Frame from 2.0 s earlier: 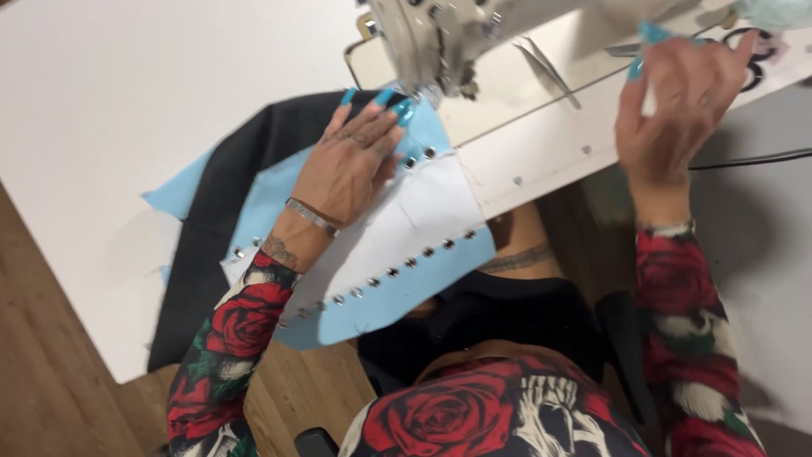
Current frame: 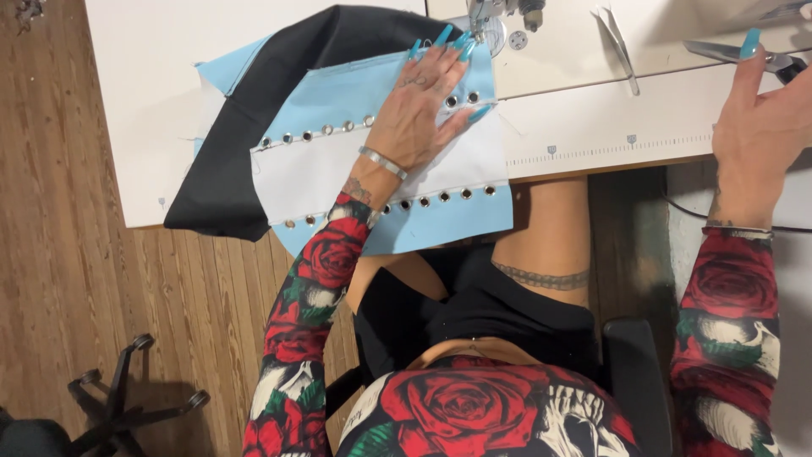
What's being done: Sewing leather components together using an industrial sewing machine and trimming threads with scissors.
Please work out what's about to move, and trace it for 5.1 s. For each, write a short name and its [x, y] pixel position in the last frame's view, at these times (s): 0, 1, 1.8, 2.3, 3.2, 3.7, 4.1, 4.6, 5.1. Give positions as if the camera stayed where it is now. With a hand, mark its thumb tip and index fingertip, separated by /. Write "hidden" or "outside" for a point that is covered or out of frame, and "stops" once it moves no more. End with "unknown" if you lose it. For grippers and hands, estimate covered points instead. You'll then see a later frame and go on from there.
blue and white leather piece with eyelets and black lining: [343, 159] [337, 137] [337, 143] [336, 134] [386, 128] [401, 124] [393, 136] [348, 170] [352, 141]
left hand: [472, 110]/[465, 60] [467, 89]/[462, 42] [460, 111]/[462, 63] [455, 105]/[461, 57] [408, 151]/[416, 172] [424, 79]/[417, 58] [453, 55]/[453, 39] [459, 207]/[477, 174] [450, 178]/[472, 135]

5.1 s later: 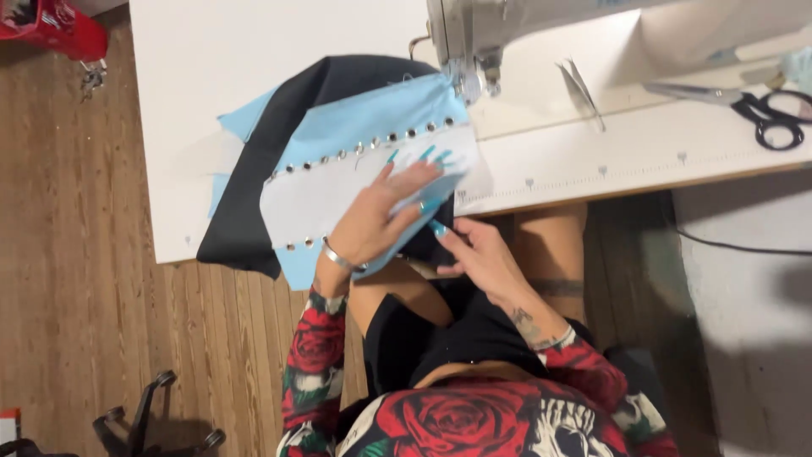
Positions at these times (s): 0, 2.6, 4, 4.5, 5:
blue and white leather piece with eyelets and black lining: [340, 178] [437, 209] [429, 203] [434, 207] [489, 214]
left hand: [423, 206]/[440, 169] [437, 80]/[424, 69] [431, 79]/[420, 70] [432, 86]/[417, 67] [440, 122]/[435, 152]

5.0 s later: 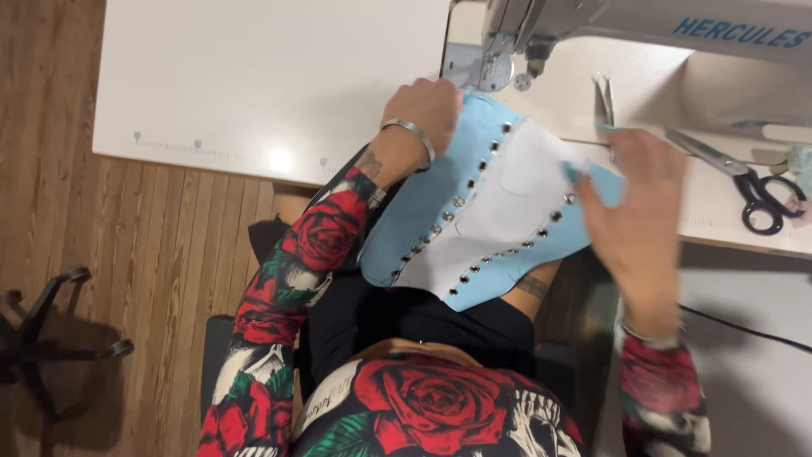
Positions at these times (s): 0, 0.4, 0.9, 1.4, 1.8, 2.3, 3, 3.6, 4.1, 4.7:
blue and white leather piece with eyelets and black lining: [476, 209] [453, 237] [426, 235] [416, 216] [372, 240] [319, 295] [297, 326] [244, 303] [254, 323] [198, 322]
left hand: [458, 95]/[442, 126] [449, 171]/[435, 186] [428, 204]/[409, 189] [415, 190]/[385, 198] [353, 224]/[338, 226] [331, 279]/[308, 280] [293, 330]/[264, 330] [217, 308]/[237, 290] [220, 311]/[249, 310] [167, 331]/[190, 314]
right hand: [587, 174]/[615, 137] [502, 181]/[511, 147] [434, 159]/[450, 176] [431, 121]/[443, 145] [393, 187]/[402, 149] [323, 258]/[324, 253] [329, 265]/[357, 279] [544, 257]/[547, 262] [279, 333]/[255, 290] [242, 322]/[245, 308]

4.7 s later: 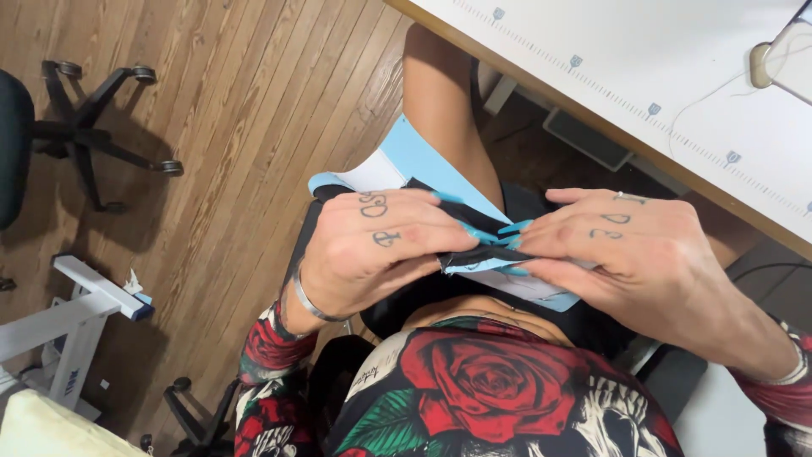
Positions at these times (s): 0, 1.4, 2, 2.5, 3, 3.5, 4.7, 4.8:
blue and white leather piece with eyelets and black lining: [467, 248] [457, 233] [450, 235] [452, 269] [476, 272] [495, 267] [512, 290] [522, 284]
left hand: [442, 249]/[467, 236] [511, 310]/[467, 256] [448, 245]/[432, 255] [447, 313]/[424, 308] [455, 326]/[432, 313] [489, 314]/[472, 303] [503, 299]/[550, 250] [518, 300]/[558, 244]
right hand: [517, 269]/[524, 252] [494, 252]/[539, 266] [474, 229]/[529, 234] [484, 299]/[530, 298] [529, 316]/[549, 320] [527, 293]/[580, 299] [542, 299]/[542, 292] [553, 299]/[545, 283]

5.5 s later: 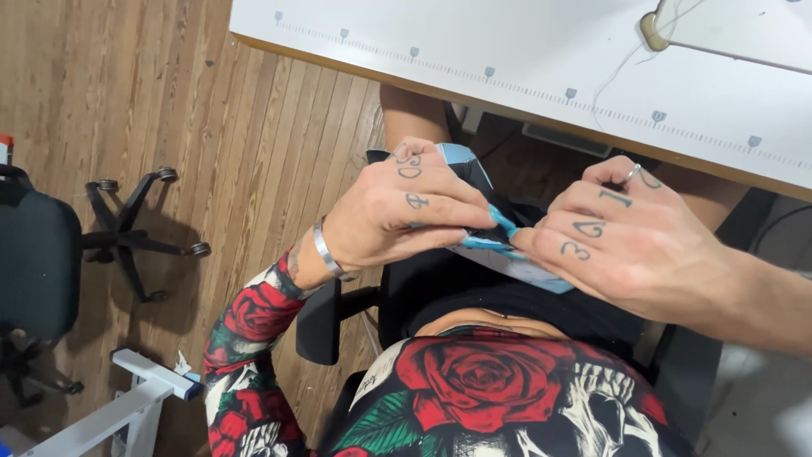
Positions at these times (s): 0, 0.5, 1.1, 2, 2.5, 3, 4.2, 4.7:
blue and white leather piece with eyelets and black lining: [495, 231] [510, 226] [510, 222] [507, 241] [526, 249] [491, 209] [463, 181] [452, 204]
left hand: [468, 230]/[489, 221] [489, 221]/[500, 219] [480, 187]/[491, 180] [405, 201]/[420, 193] [421, 246]/[436, 249] [415, 185]/[429, 184] [430, 152]/[439, 154] [393, 180]/[408, 163]
right hand: [535, 232]/[529, 229] [549, 249]/[540, 228] [552, 212]/[553, 204] [547, 236]/[557, 239] [550, 9]/outside unknown

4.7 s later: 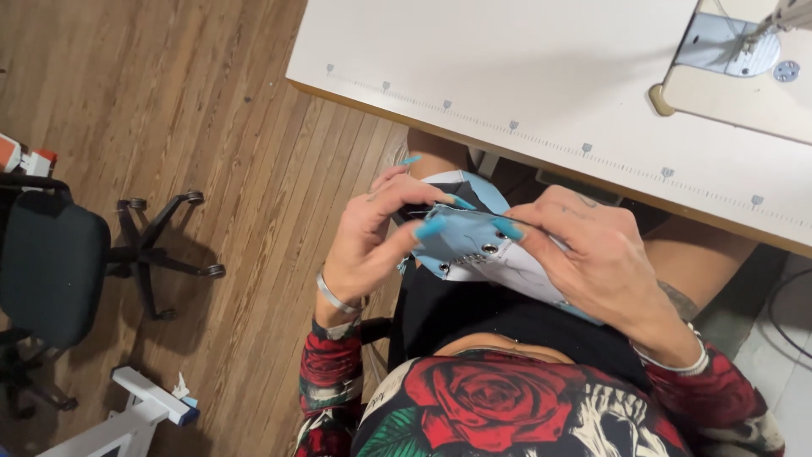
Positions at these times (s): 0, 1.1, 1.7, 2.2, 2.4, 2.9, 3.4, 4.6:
blue and white leather piece with eyelets and black lining: [480, 241] [460, 154] [576, 87] [592, 68] [583, 67] [586, 54] [583, 51] [579, 65]
left hand: [431, 217]/[443, 204] outside [705, 51]/[738, 20] [691, 48]/[732, 37] [681, 44]/[724, 36] [697, 23]/[731, 26] [719, 11]/[744, 2] [710, 20]/[739, 11]
right hand: [512, 227]/[503, 215] [617, 103]/[622, 72] [709, 106]/[736, 91] [705, 104]/[718, 77] [701, 105]/[715, 83] [707, 103]/[731, 59] [729, 95]/[739, 55] [743, 93]/[742, 58]

